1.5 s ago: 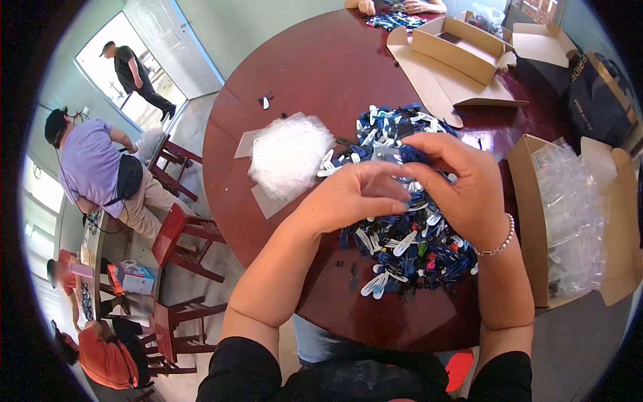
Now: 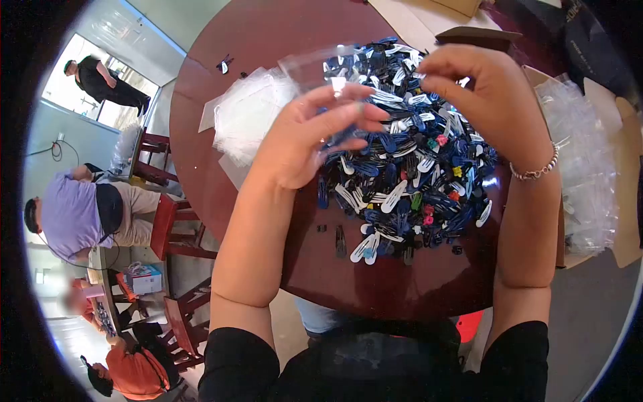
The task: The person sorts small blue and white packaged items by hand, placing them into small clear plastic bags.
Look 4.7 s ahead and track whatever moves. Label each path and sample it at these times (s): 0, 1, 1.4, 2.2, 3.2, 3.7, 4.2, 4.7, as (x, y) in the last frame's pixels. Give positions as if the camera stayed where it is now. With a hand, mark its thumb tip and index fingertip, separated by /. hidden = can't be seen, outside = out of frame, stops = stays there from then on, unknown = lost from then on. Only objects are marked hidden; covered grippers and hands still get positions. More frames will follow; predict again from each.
clear plastic bag of hair clips: (330, 98) (327, 96) (316, 93) (357, 114) (497, 34) (564, 81) (557, 97) (565, 118)
left hand: (360, 113)/(372, 99) (355, 102)/(360, 95) (330, 84)/(357, 86) (374, 128)/(397, 118) (366, 118)/(383, 114) stops
right hand: (433, 74)/(430, 63) (432, 119)/(430, 111) (424, 110)/(427, 104) (399, 85)/(389, 65) (522, 16)/(522, 20) (566, 71)/(570, 70) (568, 65)/(569, 57) (564, 90)/(557, 86)

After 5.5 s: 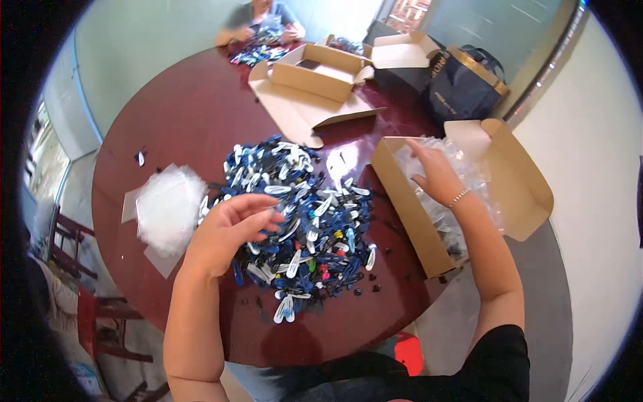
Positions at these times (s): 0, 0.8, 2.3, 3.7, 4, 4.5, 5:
clear plastic bag: hidden hidden hidden hidden (194, 230) (240, 185) (261, 180)
left hand: (267, 213)/(274, 205) (273, 217)/(279, 207) (288, 235)/(290, 220) (279, 233)/(272, 227) (282, 234)/(273, 226) (243, 201)/(214, 165) (253, 194)/(261, 199)
right hand: (418, 173)/(408, 149) (425, 183)/(410, 165) (406, 159)/(398, 152) (207, 227)/(196, 222) (211, 230)/(202, 226) (264, 195)/(266, 186) (269, 154)/(263, 152)

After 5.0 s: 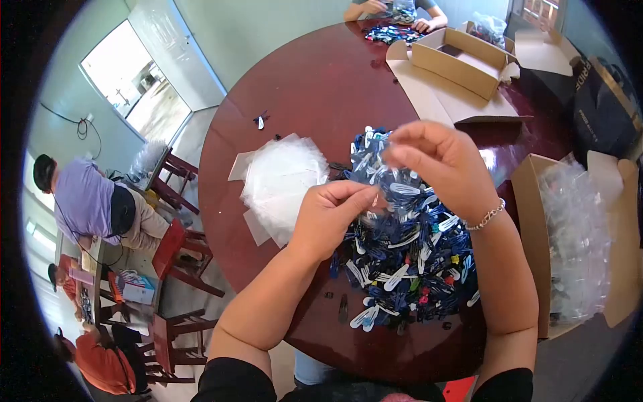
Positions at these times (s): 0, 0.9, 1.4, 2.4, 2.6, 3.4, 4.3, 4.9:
clear plastic bag: (384, 179) (382, 191) (376, 190) (403, 227) (402, 225) (395, 212) stops
small black claw clip: hidden hidden (441, 333) (450, 326) (449, 319) (407, 216) hidden hidden
left hand: (372, 192)/(379, 199) (376, 206)/(375, 161) (368, 189)/(379, 190) (404, 243)/(403, 239) (402, 240)/(400, 236) (388, 220)/(393, 215) (382, 217)/(387, 213) (384, 223)/(392, 217)
right hand: (398, 152)/(392, 146) (398, 202)/(400, 193) (546, 223)/(539, 201) (452, 320)/(457, 316) (456, 316)/(460, 312) (422, 208)/(425, 198) (415, 200)/(415, 191) (416, 220)/(411, 201)

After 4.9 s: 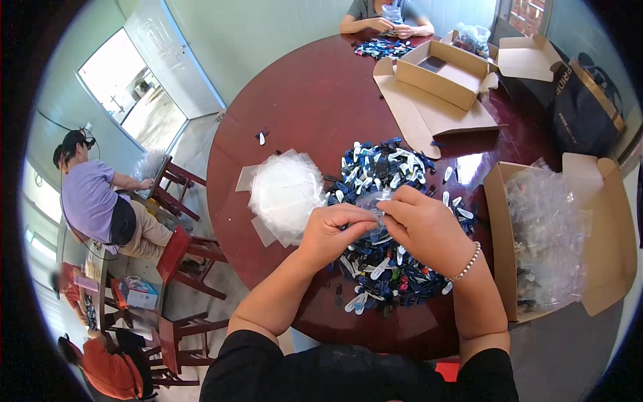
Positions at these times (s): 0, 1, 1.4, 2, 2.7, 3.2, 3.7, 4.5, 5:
clear plastic bag: (374, 213) (369, 223) (370, 215) (372, 222) (367, 221) (357, 231) (355, 216) (358, 196) (355, 208)
small black claw clip: (327, 285) (327, 285) (327, 285) (327, 285) (327, 285) (327, 285) (327, 285) (325, 276) (371, 207)
left hand: (368, 225)/(374, 220) (364, 217)/(373, 208) (354, 207)/(356, 199) (366, 226)/(373, 212) (372, 229)/(374, 203) (367, 252)/(379, 211) (362, 230)/(364, 211) (356, 212)/(352, 193) (357, 214)/(354, 193)
right hand: (390, 222)/(385, 209) (384, 233)/(378, 224) (390, 237)/(382, 226) (376, 227)/(375, 213) (388, 224)/(383, 218) (385, 243)/(375, 243) (372, 227)/(360, 221) (336, 287)/(323, 280) (374, 212)/(367, 198)

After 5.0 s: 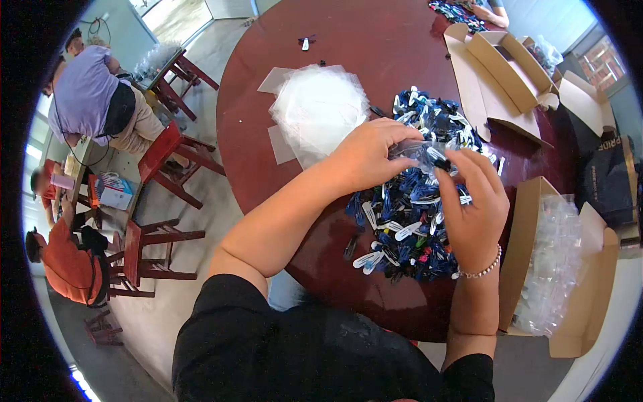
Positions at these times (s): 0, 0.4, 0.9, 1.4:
clear plastic bag: (420, 157) (420, 149) (423, 141) (423, 142)
right hand: (446, 172)/(450, 153) (404, 203)/(401, 196) (379, 220)/(371, 209) (373, 226)/(362, 210)

